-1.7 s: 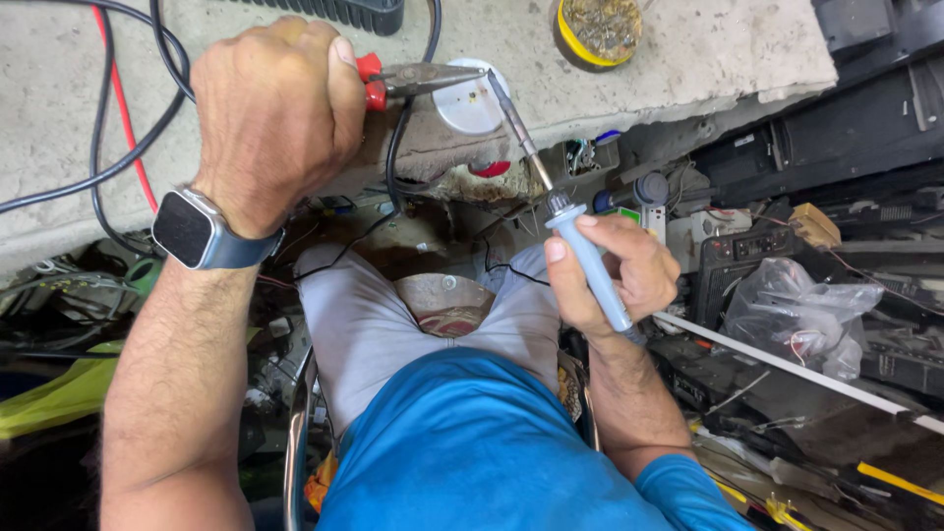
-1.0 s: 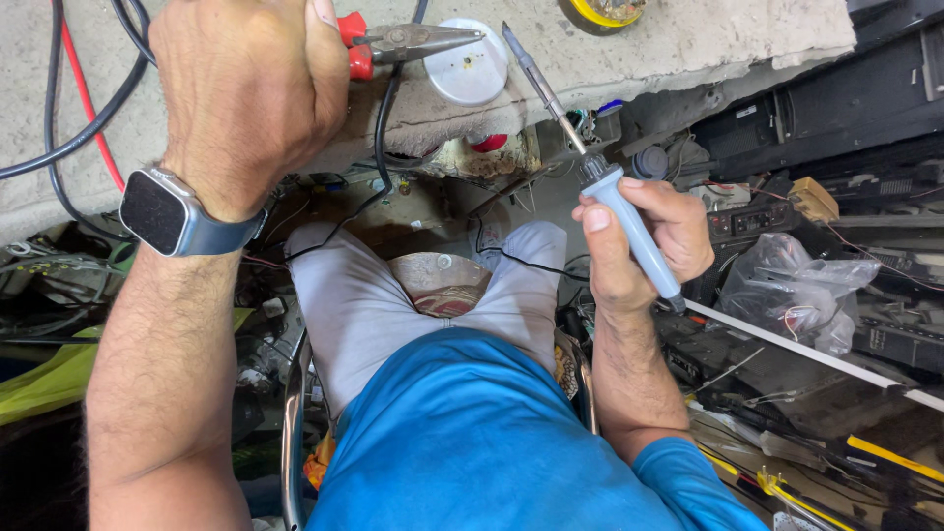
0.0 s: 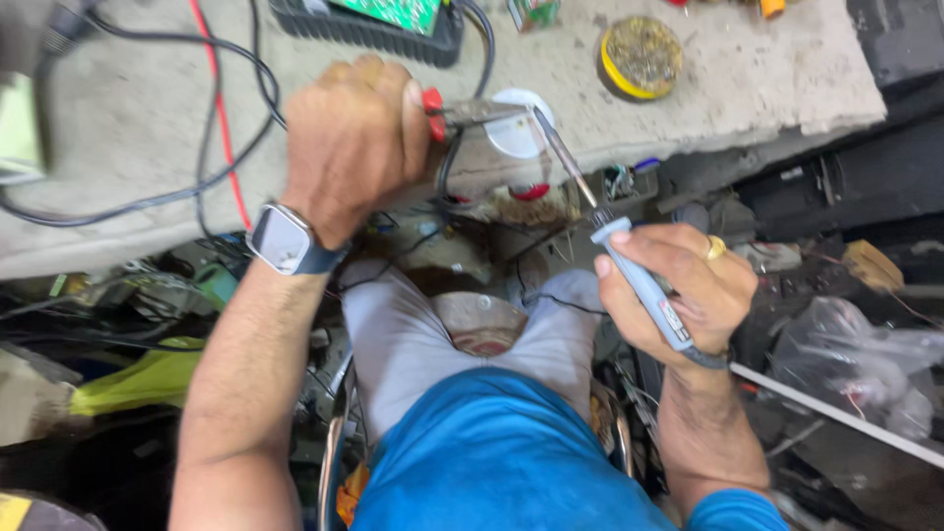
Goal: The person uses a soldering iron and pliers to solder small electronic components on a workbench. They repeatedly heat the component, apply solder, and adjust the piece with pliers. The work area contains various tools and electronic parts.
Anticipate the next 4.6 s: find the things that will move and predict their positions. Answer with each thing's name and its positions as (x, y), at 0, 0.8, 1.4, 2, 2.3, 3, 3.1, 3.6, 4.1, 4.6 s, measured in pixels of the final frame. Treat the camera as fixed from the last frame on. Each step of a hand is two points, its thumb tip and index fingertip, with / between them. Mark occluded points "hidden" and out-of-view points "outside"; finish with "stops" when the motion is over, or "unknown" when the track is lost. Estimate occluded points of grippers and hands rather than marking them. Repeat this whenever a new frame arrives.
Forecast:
soldering iron with light blue handle: (606, 223) (616, 211) (660, 207) (670, 193) (668, 195) (664, 191) (658, 191) (650, 201) stops
left hand: (414, 91)/(395, 99) (411, 101)/(397, 106) (394, 120)/(395, 114) (399, 116)/(397, 121) (396, 117)/(397, 118) (402, 116)/(395, 121) (412, 106)/(399, 109) (417, 105)/(405, 109) (415, 101)/(402, 103) (400, 105)/(396, 108)
right hand: (604, 256)/(626, 236) (618, 246)/(644, 213) (683, 236)/(701, 214) (712, 204)/(701, 204) (709, 203)/(699, 205) (702, 203)/(694, 203) (698, 209)/(693, 197) (682, 227)/(686, 210) (675, 228)/(679, 215) (683, 231)/(684, 220)

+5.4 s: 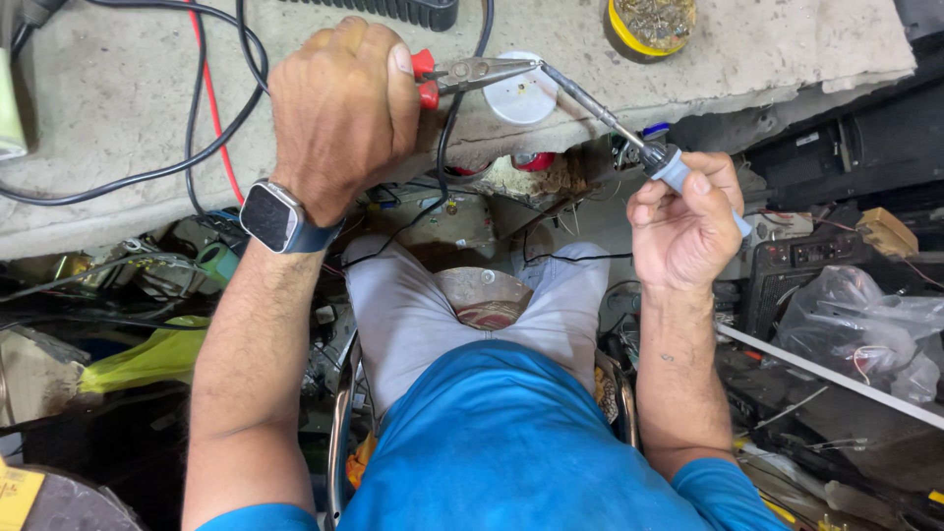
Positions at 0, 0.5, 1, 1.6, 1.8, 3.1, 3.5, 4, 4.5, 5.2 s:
soldering iron with light blue handle: (661, 161) (660, 150) (669, 152) (681, 152) (682, 158) (678, 151) (677, 152) (672, 161) (660, 164) (651, 163)
left hand: (395, 58)/(385, 68) (411, 54)/(395, 54) (411, 49)/(395, 44) (420, 57)/(398, 48) (421, 63)/(400, 54) (417, 60)/(395, 55) (420, 58)/(396, 53) (418, 48)/(399, 60) (389, 63)/(382, 75) (406, 80)/(392, 57)
right hand: (700, 177)/(684, 174) (702, 169)/(690, 159) (707, 167)/(699, 161) (718, 175)/(711, 174) (719, 178)/(710, 180) (715, 172)/(708, 163) (711, 178)/(707, 168) (708, 180)/(699, 173) (704, 184)/(696, 175) (701, 174)/(675, 179)

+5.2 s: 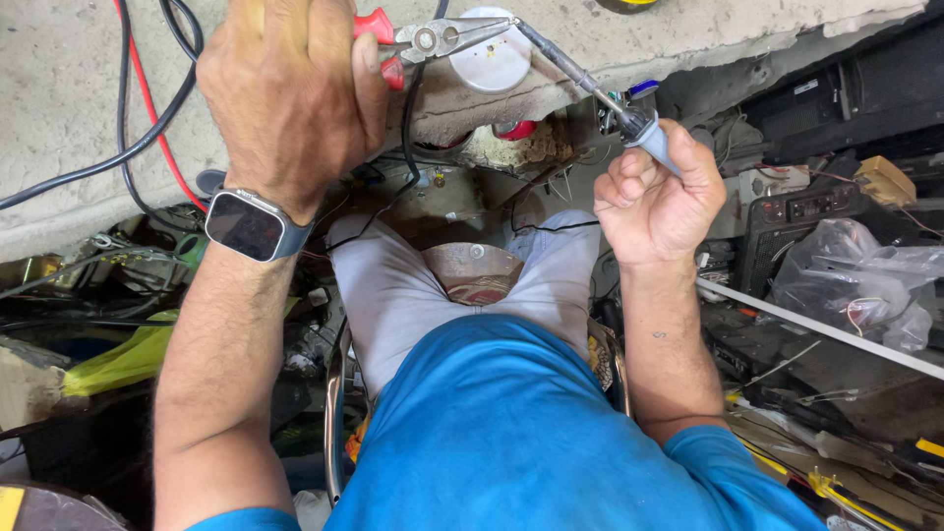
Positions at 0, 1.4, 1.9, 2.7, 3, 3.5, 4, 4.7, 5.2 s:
red-handled needle-nose pliers: (422, 40) hidden outside (418, 53) stops
soldering iron with light blue handle: (636, 125) (760, 114) (746, 120) (615, 137) (613, 137) (613, 136) (619, 137) stops
right hand: (689, 134)/(661, 142) (815, 134)/(786, 126) (796, 150)/(778, 137) (672, 144)/(634, 126) (671, 146)/(633, 128) (667, 147)/(632, 128) (667, 158)/(649, 130) (659, 172)/(654, 134) (656, 171)/(650, 136)

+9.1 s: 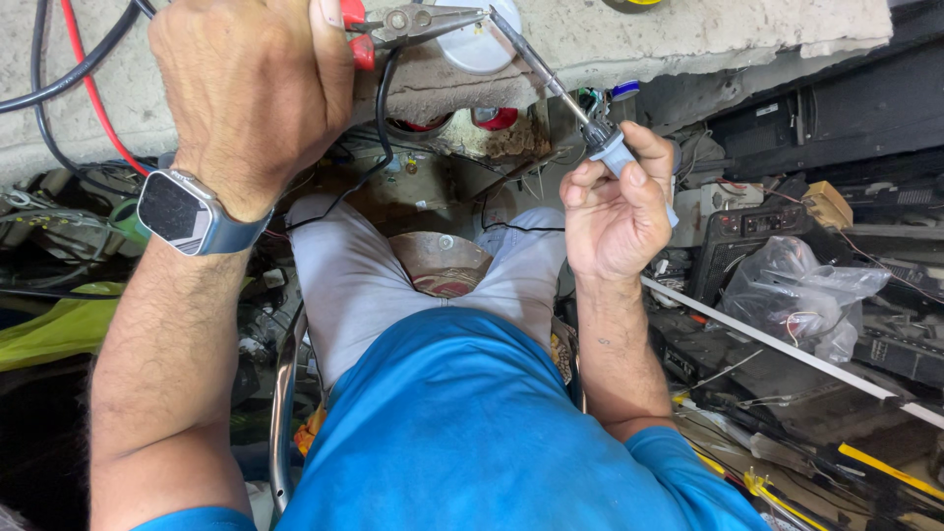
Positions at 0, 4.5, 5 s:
red-handled needle-nose pliers: (395, 24) hidden outside
soldering iron with light blue handle: (602, 137) hidden (857, 49)

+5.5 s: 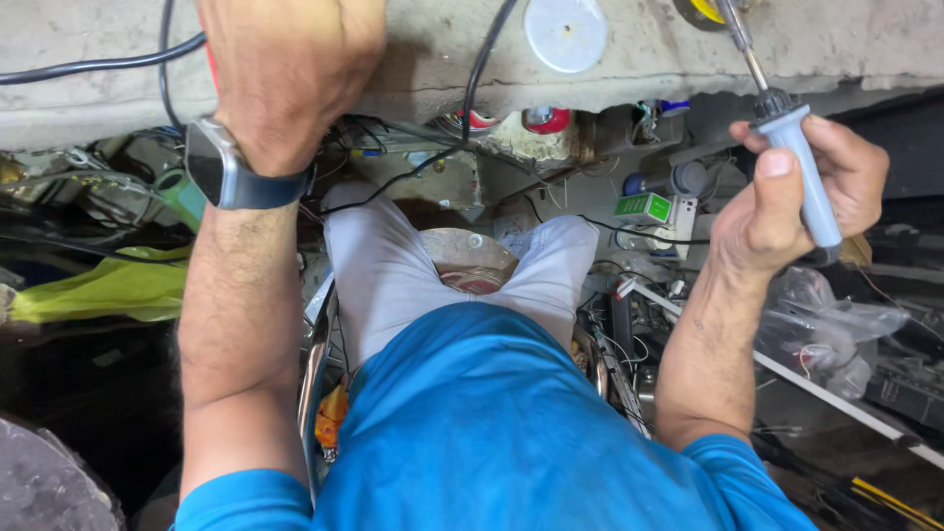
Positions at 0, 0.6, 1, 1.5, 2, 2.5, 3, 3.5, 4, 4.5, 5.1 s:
soldering iron with light blue handle: (776, 109) (770, 116) (775, 104) (766, 103) (764, 108) (757, 104) (760, 106) (750, 99) (743, 92) (738, 84) (763, 86)
left hand: outside/(313, 32) outside outside/(337, 15) outside/(332, 21) outside/(334, 19) outside/(332, 30) outside/(335, 27) outside/(336, 20) outside/(343, 11) outside outside
right hand: (787, 153)/(816, 126) (776, 156)/(814, 132) (779, 145)/(812, 123) (774, 144)/(807, 122) (771, 145)/(802, 124) (763, 142)/(794, 121) (768, 144)/(800, 125) (757, 135)/(789, 115) (750, 132)/(783, 107) (747, 123)/(777, 99) (779, 125)/(802, 99)

